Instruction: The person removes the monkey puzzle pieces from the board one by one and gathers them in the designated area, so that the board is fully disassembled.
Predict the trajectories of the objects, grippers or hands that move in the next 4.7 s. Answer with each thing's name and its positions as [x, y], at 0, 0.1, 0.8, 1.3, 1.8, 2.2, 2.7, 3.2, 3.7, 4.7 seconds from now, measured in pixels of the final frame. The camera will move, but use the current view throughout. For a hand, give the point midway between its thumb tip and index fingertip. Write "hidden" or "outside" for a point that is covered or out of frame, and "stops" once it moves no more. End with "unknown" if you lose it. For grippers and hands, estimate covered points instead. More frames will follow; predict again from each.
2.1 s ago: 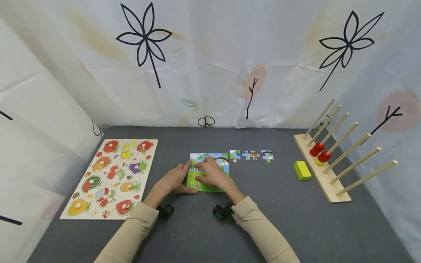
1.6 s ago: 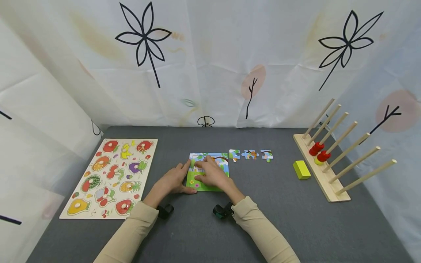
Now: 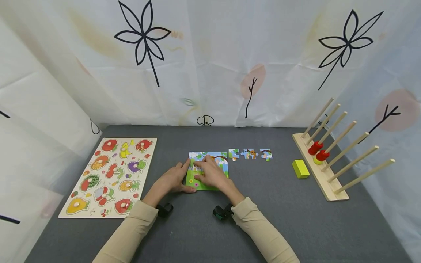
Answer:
jigsaw piece with white house: [195, 169] [195, 169] [195, 169] [195, 169] [195, 170] [195, 170] [195, 170] [203, 169] [222, 167] [235, 168]
right hand: [192, 171] [192, 171] [192, 171] [192, 171] [192, 171] [192, 171] [193, 170] [203, 167] [221, 168] [235, 168]

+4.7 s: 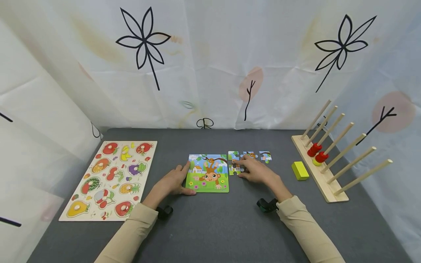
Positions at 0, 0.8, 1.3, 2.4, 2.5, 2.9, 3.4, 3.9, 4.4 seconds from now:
right hand: [235, 170] [235, 171] [226, 172] [207, 175] [206, 175] [203, 175] stops

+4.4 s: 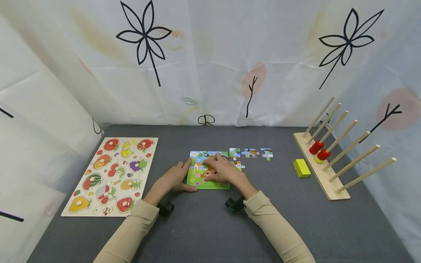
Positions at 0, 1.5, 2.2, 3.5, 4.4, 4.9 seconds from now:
jigsaw piece with orange monkey: [209, 169] [209, 169] [210, 169] [216, 168] [247, 166] [252, 166]
right hand: [202, 172] [201, 171] [203, 170] [208, 166] [241, 164] [249, 163]

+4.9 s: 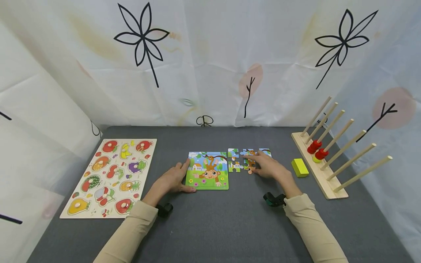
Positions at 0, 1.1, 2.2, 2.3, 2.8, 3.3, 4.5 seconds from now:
right hand: [248, 163] [245, 167] [243, 165] [241, 164] [231, 163] [221, 164] [212, 173]

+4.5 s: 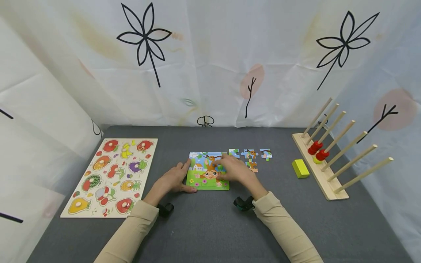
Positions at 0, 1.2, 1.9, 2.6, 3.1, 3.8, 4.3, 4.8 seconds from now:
jigsaw piece with sky and green leaves: [222, 169] [222, 169] [222, 169] [222, 169] [220, 170] [220, 170] [223, 170] [236, 169]
right hand: [213, 173] [212, 173] [213, 173] [212, 172] [212, 172] [212, 174] [215, 173] [230, 170]

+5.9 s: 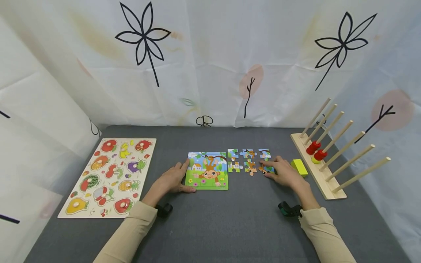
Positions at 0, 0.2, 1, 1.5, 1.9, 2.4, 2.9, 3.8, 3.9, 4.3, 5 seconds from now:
right hand: [262, 168] [262, 168] [263, 168] [262, 166] [250, 165] [231, 168] [211, 171] [191, 182] stops

